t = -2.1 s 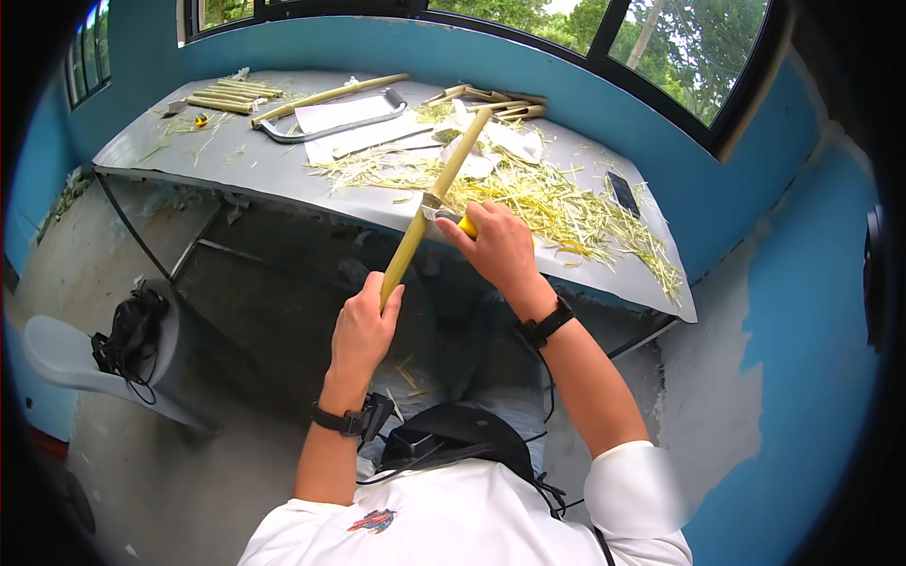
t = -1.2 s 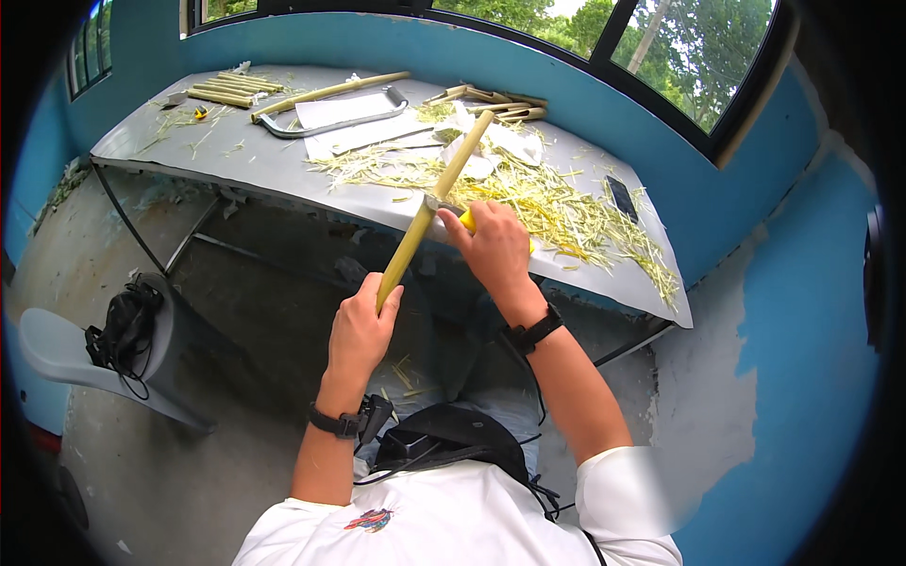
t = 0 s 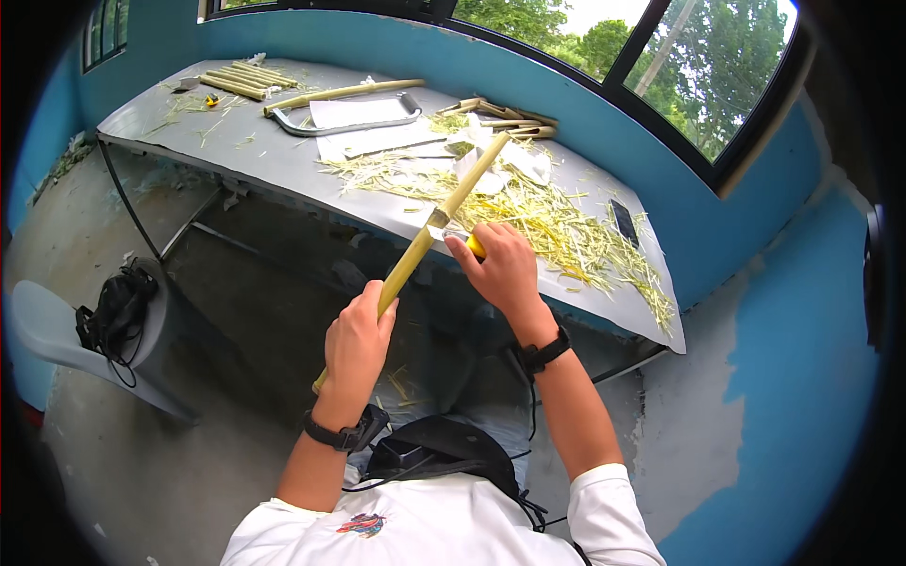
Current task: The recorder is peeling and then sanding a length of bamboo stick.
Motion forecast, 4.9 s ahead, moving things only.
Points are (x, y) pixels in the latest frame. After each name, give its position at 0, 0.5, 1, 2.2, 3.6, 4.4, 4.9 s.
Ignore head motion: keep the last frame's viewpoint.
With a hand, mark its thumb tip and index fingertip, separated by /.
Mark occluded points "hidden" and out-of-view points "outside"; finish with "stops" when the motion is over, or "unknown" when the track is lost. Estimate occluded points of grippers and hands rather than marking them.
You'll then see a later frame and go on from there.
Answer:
long bamboo stick with a node: (416, 250) (419, 256) (415, 257) (443, 223) (450, 237) (439, 245) (455, 233)
yellow utility knife: (476, 245) (503, 223) (473, 243) (499, 234) (510, 243) (502, 246) (496, 246)
left hand: (391, 305)/(377, 299) (390, 317)/(379, 302) (396, 307)/(383, 290) (430, 250)/(421, 272) (448, 259)/(428, 275) (436, 261)/(428, 287) (462, 252)/(445, 264)
right hand: (450, 242)/(483, 252) (470, 216)/(499, 236) (447, 240)/(482, 252) (480, 234)/(506, 245) (484, 243)/(510, 249) (476, 249)/(501, 251) (472, 248)/(499, 252)

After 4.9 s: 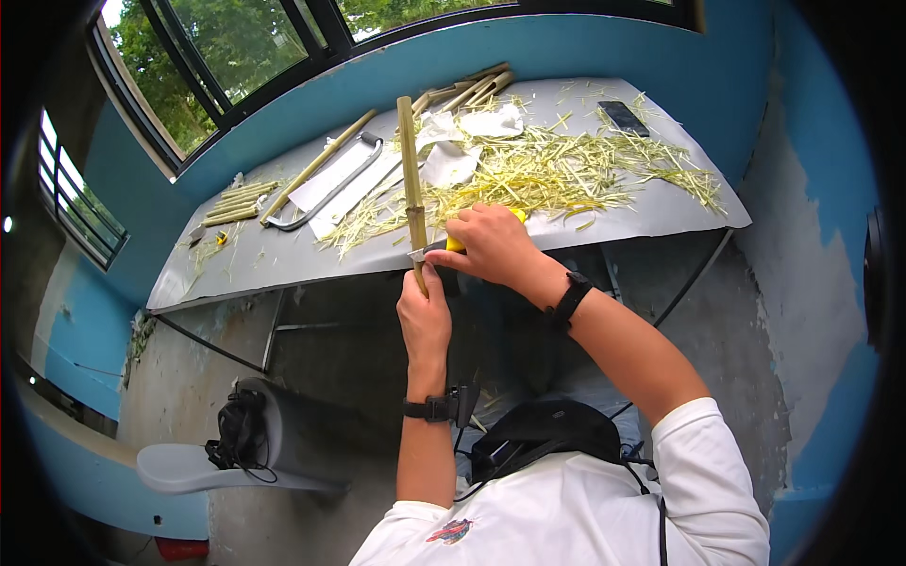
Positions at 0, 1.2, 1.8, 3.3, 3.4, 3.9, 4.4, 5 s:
long bamboo stick with a node: (419, 249) (418, 257) (418, 267) (404, 272) (404, 268) (401, 274) (403, 274) (394, 284)
yellow utility knife: (457, 241) hidden (460, 238) (439, 243) (443, 228) (434, 249) stops
left hand: (429, 264)/(432, 278) (413, 266)/(431, 288) (419, 270)/(418, 301) (394, 274)/(410, 291) (392, 281)/(411, 299) (384, 276)/(416, 294) (388, 276)/(416, 291) (376, 280)/(412, 295)

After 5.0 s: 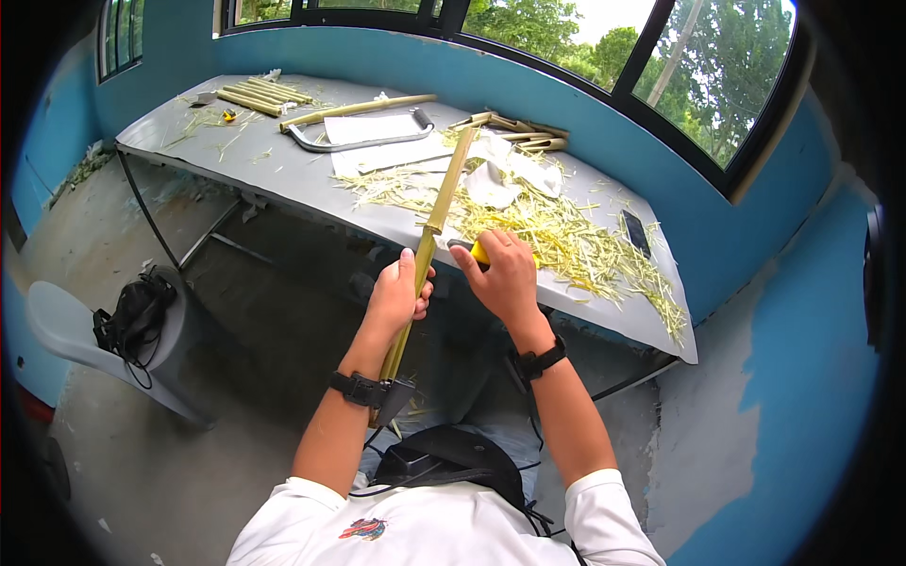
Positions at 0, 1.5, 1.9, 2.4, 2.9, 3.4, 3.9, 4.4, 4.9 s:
long bamboo stick with a node: (422, 263) (429, 261) (440, 256) (460, 255) (572, 281) (546, 279) (486, 255) (474, 260) (451, 250)
yellow utility knife: (480, 252) (469, 259) (475, 254) (554, 234) (597, 290) (576, 280) (545, 272) (511, 264) (505, 265)
left hand: (408, 250)/(430, 282) (410, 257)/(431, 292) (420, 256)/(439, 291) (443, 248)/(465, 282) (507, 338)/(507, 356) (495, 356)/(502, 361) (461, 323)/(471, 319) (457, 296)/(466, 312) (442, 291)/(451, 302)
right hand: (454, 253)/(485, 257) (447, 265)/(464, 244) (459, 261)/(463, 245) (538, 231)/(539, 233) (586, 260)/(575, 280) (568, 256)/(554, 262) (525, 274)/(549, 284) (491, 267)/(523, 277) (483, 265)/(517, 274)

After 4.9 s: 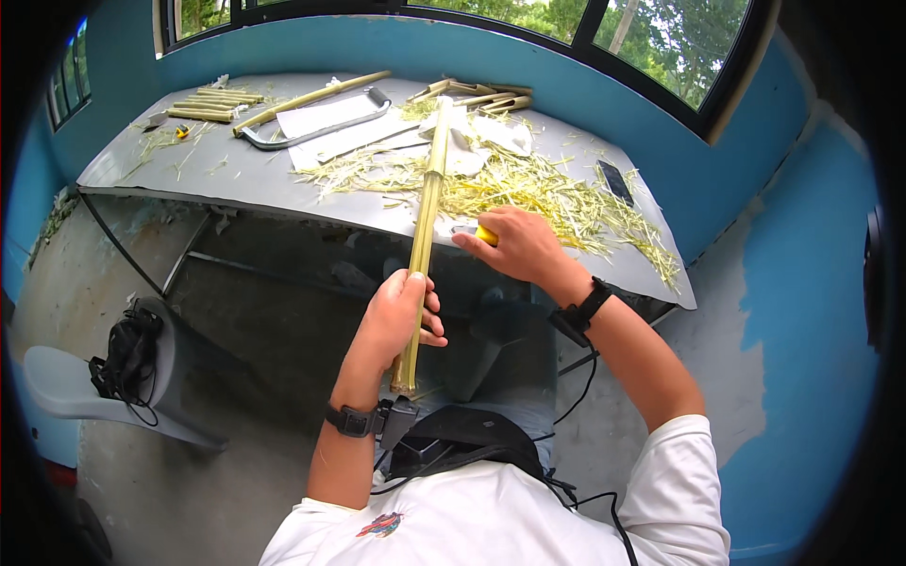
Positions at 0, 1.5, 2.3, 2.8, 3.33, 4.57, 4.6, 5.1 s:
long bamboo stick with a node: (425, 228) (427, 222) (415, 242) (426, 232) (421, 241) (400, 253) (402, 253) (410, 239)
yellow utility knife: (486, 235) (477, 237) (475, 226) (474, 233) (473, 222) (483, 209) (480, 209) (466, 225)
left hand: (422, 273)/(433, 282) (415, 256)/(412, 267) (403, 280)/(398, 296) (412, 262)/(402, 284) (409, 270)/(398, 290) (386, 283)/(375, 307) (387, 282)/(376, 305) (399, 260)/(389, 289)
right hand: (461, 239)/(499, 243) (449, 246)/(487, 241) (450, 226)/(489, 232) (444, 241)/(483, 242) (445, 223)/(485, 231) (461, 202)/(490, 211) (457, 206)/(486, 213) (440, 227)/(473, 228)

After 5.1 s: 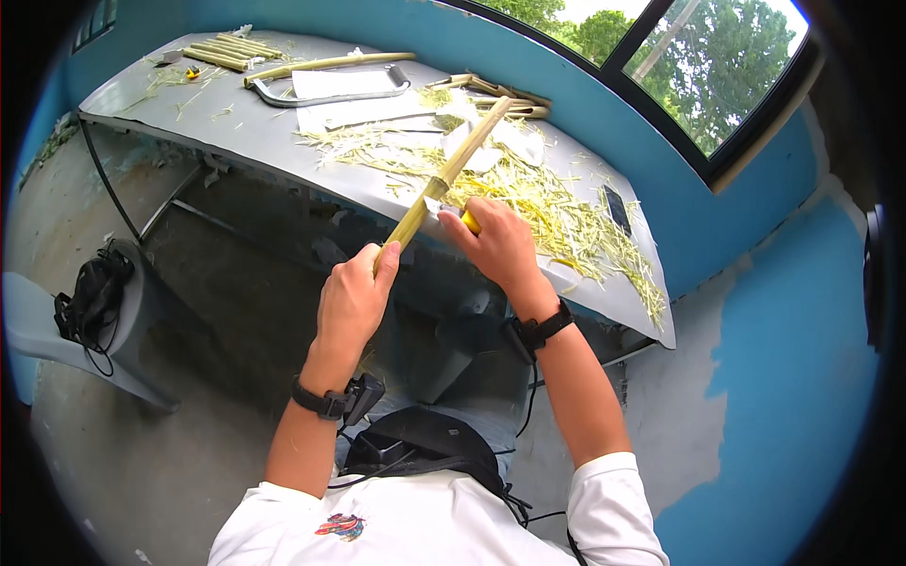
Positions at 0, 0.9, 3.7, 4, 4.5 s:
long bamboo stick with a node: (409, 225) (411, 219) (433, 222) (444, 226) (426, 250)
yellow utility knife: (470, 221) (473, 217) (503, 225) (500, 222) (521, 212)
left hand: (395, 246)/(376, 275) (401, 243)/(385, 255) (408, 247)/(412, 277) (432, 254)/(416, 276) (396, 276)/(404, 311)
right hand: (443, 219)/(476, 225) (446, 210)/(478, 227) (479, 225)/(503, 226) (470, 223)/(498, 228) (493, 200)/(518, 210)

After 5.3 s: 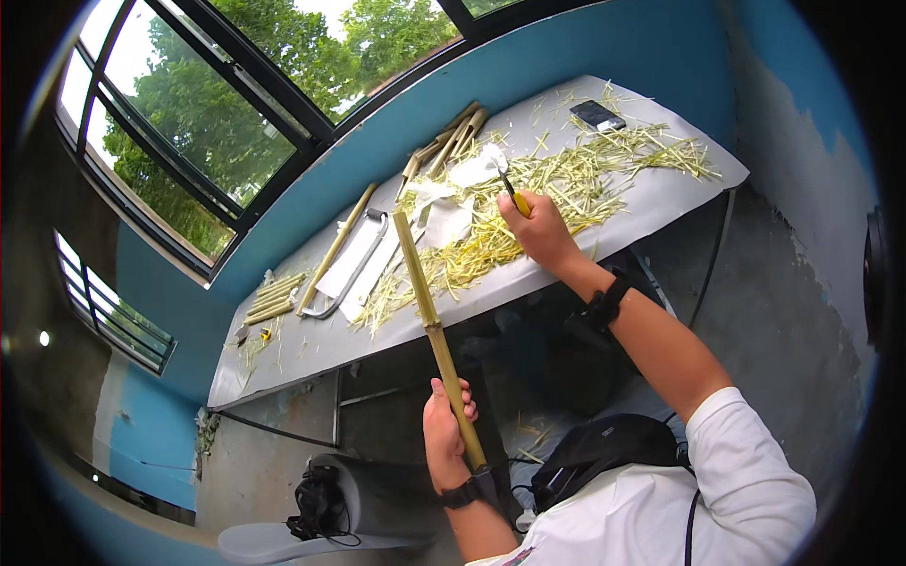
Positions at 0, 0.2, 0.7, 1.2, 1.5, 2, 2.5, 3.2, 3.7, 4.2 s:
long bamboo stick with a node: (440, 348) (441, 348) (449, 346) (453, 340) (462, 309) (439, 360) (434, 404) (400, 346) (405, 330) (408, 322)
yellow utility knife: (520, 202) (525, 201) (525, 204) (518, 213) (506, 321) (499, 356) (474, 400) (435, 302) (436, 324) (441, 324)
left hand: (431, 380)/(464, 386) (432, 380)/(464, 386) (443, 379)/(467, 382) (459, 381)/(463, 382) (485, 378)/(476, 370) (255, 468)/(286, 411) (301, 472)/(338, 430) (419, 395)/(442, 398) (439, 372)/(449, 369) (429, 351)/(450, 358)
right hand: (501, 196)/(518, 221) (503, 197)/(522, 223) (504, 199)/(521, 223) (488, 213)/(515, 237) (470, 331)/(478, 323) (498, 358)/(464, 333) (474, 382)/(445, 379) (428, 322)/(442, 301) (424, 338)/(445, 318) (428, 338)/(447, 316)

